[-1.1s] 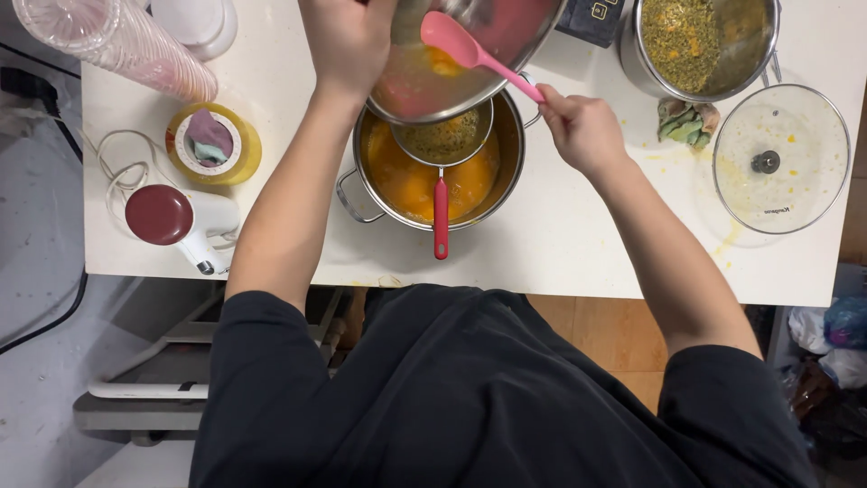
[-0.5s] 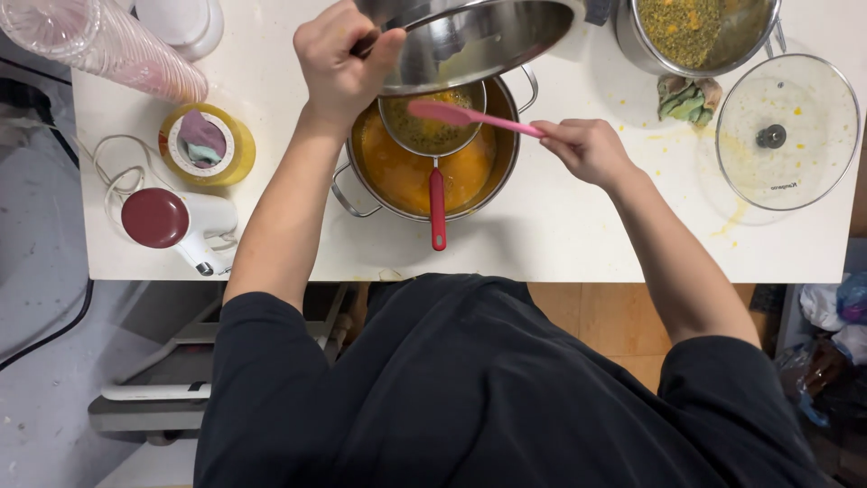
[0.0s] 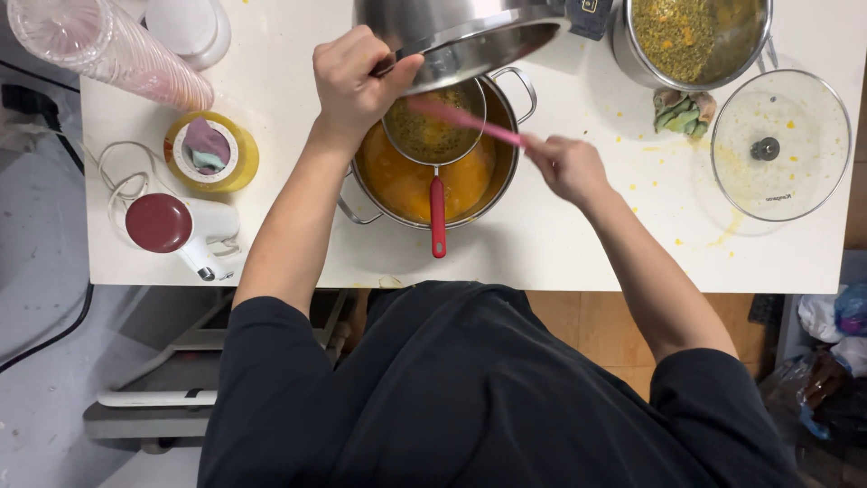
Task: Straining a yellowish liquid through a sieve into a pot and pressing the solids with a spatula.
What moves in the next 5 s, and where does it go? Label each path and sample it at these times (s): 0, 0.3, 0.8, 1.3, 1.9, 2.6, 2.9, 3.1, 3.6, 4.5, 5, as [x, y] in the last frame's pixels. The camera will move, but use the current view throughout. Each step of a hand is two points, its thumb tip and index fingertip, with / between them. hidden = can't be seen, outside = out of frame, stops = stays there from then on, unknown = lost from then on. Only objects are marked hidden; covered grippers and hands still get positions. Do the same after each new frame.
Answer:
stainless steel bowl: [458, 24] [452, 24] [448, 26] [454, 15] [477, 9] [459, 3] [462, 6] [446, 8] [440, 10] [466, 21] [461, 14]
pink silicone spatula: [474, 123] [531, 71] [507, 38] [486, 39] [476, 113] [442, 98] [431, 104] [455, 107] [460, 122] [498, 91] [470, 135]
left hand: [423, 57]/[377, 69] [435, 61]/[389, 77] [395, 36]/[366, 67] [347, 5]/[330, 51] [376, 9]/[354, 45] [367, 8]/[350, 50] [372, 13]/[353, 53] [364, 11]/[347, 52] [359, 18]/[340, 57] [395, 52]/[365, 75] [412, 72]/[374, 87]
right hand: [534, 148]/[527, 133] [555, 135]/[554, 114] [541, 106]/[539, 89] [537, 106]/[530, 85] [532, 143]/[522, 126] [480, 178]/[462, 162] [473, 179]/[473, 134] [482, 178]/[482, 139] [499, 175]/[495, 141] [551, 138]/[547, 123] [527, 158]/[521, 143]

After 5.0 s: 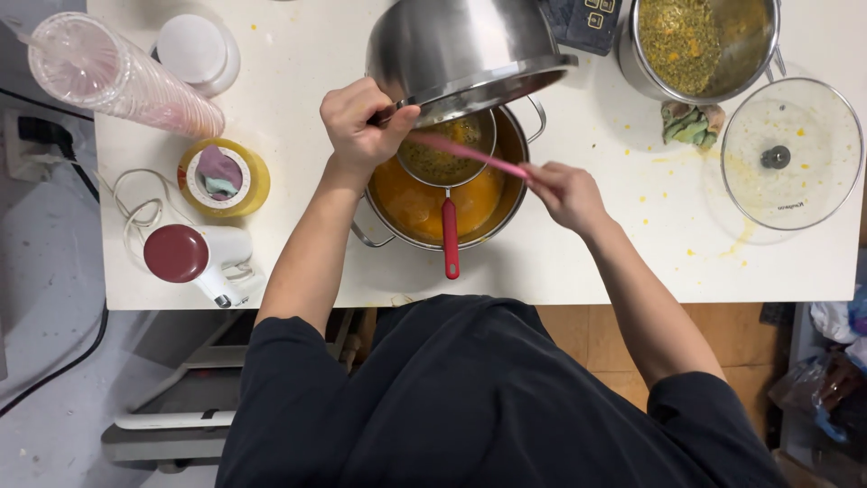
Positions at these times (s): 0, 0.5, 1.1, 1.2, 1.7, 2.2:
pink silicone spatula: [474, 156] [482, 142] [501, 111] [483, 133] [494, 139] [475, 127]
left hand: [419, 104]/[381, 118] [399, 91]/[371, 112] [401, 92]/[371, 112] [399, 90]/[370, 110] [405, 91]/[371, 111] [387, 70]/[362, 101]
right hand: [532, 177]/[525, 163] [541, 162]/[535, 147] [546, 165]/[539, 150] [545, 169]/[540, 153] [545, 178]/[539, 164] [534, 155]/[525, 141]

